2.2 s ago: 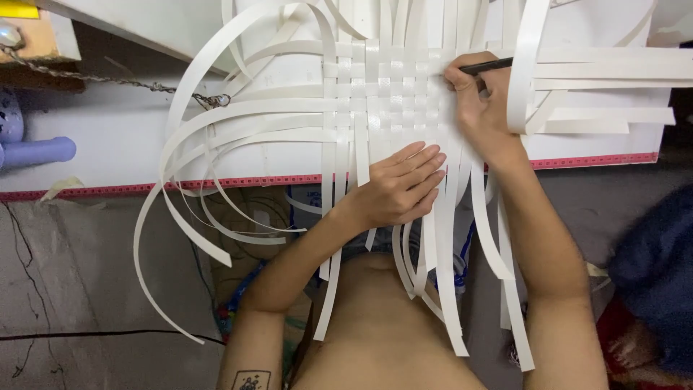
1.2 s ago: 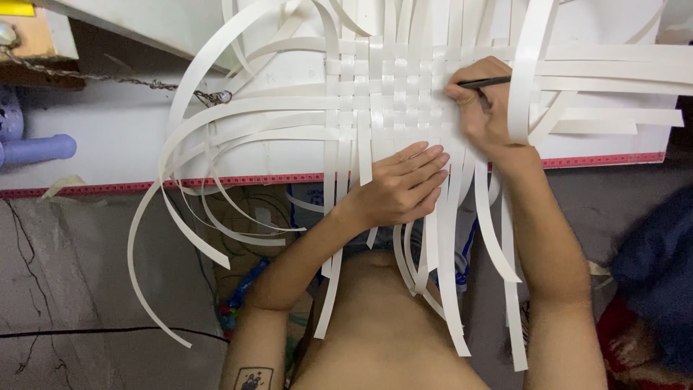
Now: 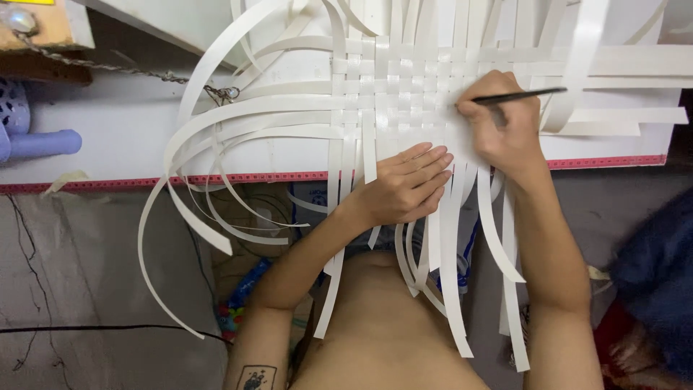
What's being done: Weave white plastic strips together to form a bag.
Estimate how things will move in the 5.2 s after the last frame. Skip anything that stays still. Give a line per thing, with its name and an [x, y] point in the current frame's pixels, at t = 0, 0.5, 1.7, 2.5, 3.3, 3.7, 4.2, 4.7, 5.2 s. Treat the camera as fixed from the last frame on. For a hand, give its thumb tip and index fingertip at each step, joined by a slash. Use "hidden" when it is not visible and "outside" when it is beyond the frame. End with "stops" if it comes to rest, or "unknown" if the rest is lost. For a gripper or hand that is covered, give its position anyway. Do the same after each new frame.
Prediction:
black tweezers: [511, 96] [468, 121] [538, 88] [534, 93] [520, 62] [523, 59] [549, 65] [536, 73] [548, 84]
left hand: [447, 190]/[453, 174] [446, 192]/[451, 178] [445, 185]/[450, 176] [431, 91]/[451, 59] [433, 89]/[448, 41] [435, 87]/[467, 60] [435, 89]/[464, 79] [437, 91]/[467, 79] [444, 99]/[478, 81]
right hand: [453, 103]/[458, 111] [428, 119]/[439, 126] [492, 80]/[488, 88] [493, 81]/[489, 93] [484, 53]/[474, 66] [487, 51]/[475, 66] [512, 57]/[499, 75] [501, 61]/[485, 82] [506, 74]/[493, 94]

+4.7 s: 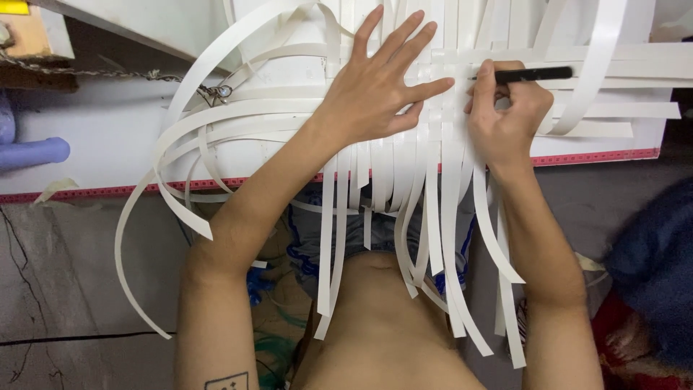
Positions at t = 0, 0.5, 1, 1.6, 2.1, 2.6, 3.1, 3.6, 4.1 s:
black tweezers: [522, 75] [533, 85] [505, 125] [477, 143] [495, 128] [502, 126] [503, 123] [513, 124] [492, 132]
left hand: [425, 94]/[454, 83] [431, 102]/[465, 84] [435, 121]/[462, 87] [432, 128]/[460, 89] [422, 143]/[457, 89] [420, 142]/[455, 89] [422, 141]/[454, 90] [448, 145]/[444, 95] [448, 148]/[441, 99]
right hand: [486, 64]/[472, 84] [492, 76]/[479, 96] [465, 115]/[460, 124] [443, 137]/[444, 144] [452, 130]/[450, 135] [466, 115]/[460, 129] [464, 116]/[459, 129] [470, 119]/[464, 129] [457, 131]/[455, 139]

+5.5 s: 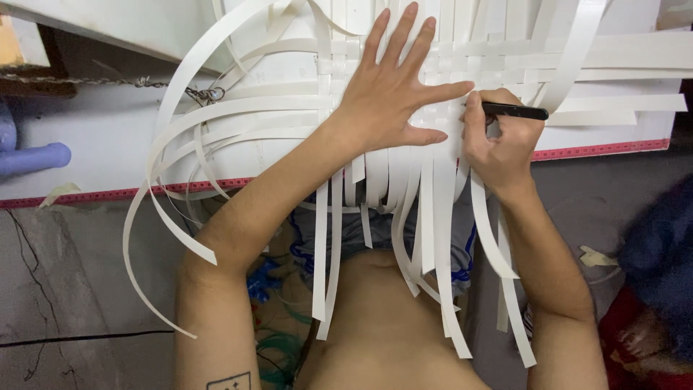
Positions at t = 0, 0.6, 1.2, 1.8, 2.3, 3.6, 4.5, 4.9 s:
black tweezers: [507, 109] [501, 135] [491, 134] [539, 84] [539, 78] [556, 80] [565, 90] [557, 93]
left hand: [444, 139]/[474, 81] [444, 139]/[476, 82] [450, 140]/[477, 82] [448, 135]/[470, 84] [447, 139]/[467, 61] [451, 137]/[481, 75] [451, 135]/[484, 82] [451, 136]/[485, 81]
right hand: [474, 93]/[468, 108] [462, 130]/[461, 136] [455, 126]/[455, 134] [502, 73]/[490, 100] [499, 64]/[485, 94] [517, 67]/[497, 99] [528, 75]/[508, 106] [520, 80]/[503, 110]

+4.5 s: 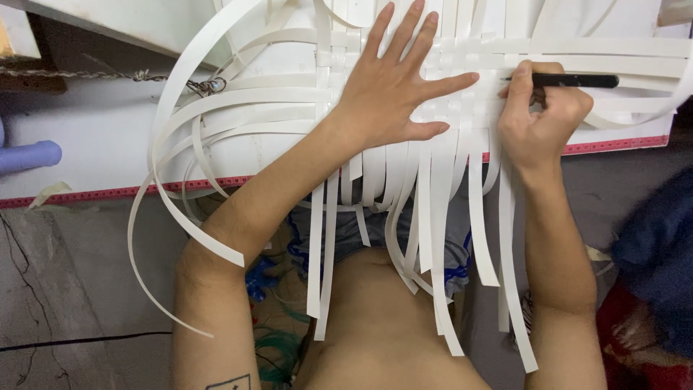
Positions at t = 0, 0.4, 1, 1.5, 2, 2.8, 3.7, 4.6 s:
black tweezers: [563, 80] [555, 84] [577, 110] [517, 148] [508, 175] [484, 200] [469, 200] [493, 179]
right hand: [526, 66]/[505, 97] [518, 71]/[501, 101] [537, 84]/[518, 103] [518, 159]/[512, 142] [493, 166]/[503, 163] [502, 168]/[485, 161] [495, 172]/[468, 167] [488, 162]/[503, 162]

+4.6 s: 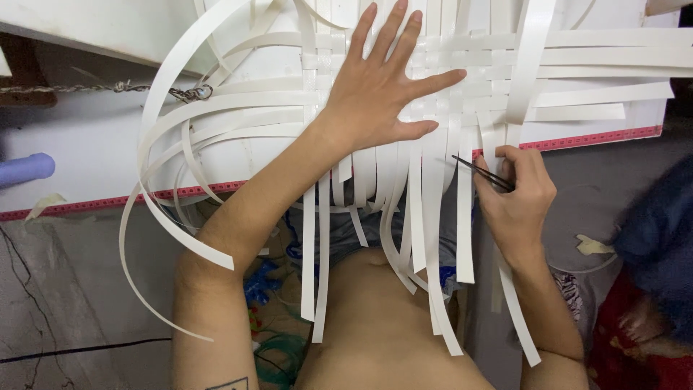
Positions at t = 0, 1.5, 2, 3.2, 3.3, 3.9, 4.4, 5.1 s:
black tweezers: [485, 173] [490, 142] [548, 115] [540, 25] [537, 24] [561, 76] [556, 68] [556, 70]
right hand: [479, 156]/[495, 156] [488, 146]/[492, 157] [528, 104]/[526, 74] [515, 13]/[516, 50] [510, 14]/[512, 46] [552, 56]/[564, 76] [544, 49]/[541, 77] [574, 47]/[575, 59]

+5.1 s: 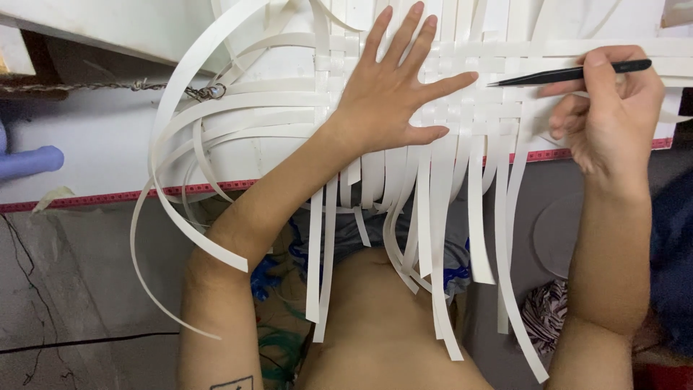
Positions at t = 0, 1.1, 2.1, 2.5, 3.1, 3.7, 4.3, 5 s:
black tweezers: [571, 74] [567, 74] [556, 75] [530, 94] [522, 89] [528, 92] [522, 89] [526, 85]
left hand: [449, 131]/[480, 70] [449, 134]/[472, 85] [450, 133]/[472, 89] [450, 132]/[473, 86] [444, 133]/[472, 85] [447, 136]/[470, 88] stops
right hand: [589, 51]/[590, 63] [591, 46]/[602, 63] [591, 44]/[586, 66] [542, 87]/[547, 90] [518, 82]/[523, 85] [529, 83]/[532, 88] [525, 77]/[527, 86] [532, 68]/[530, 83]

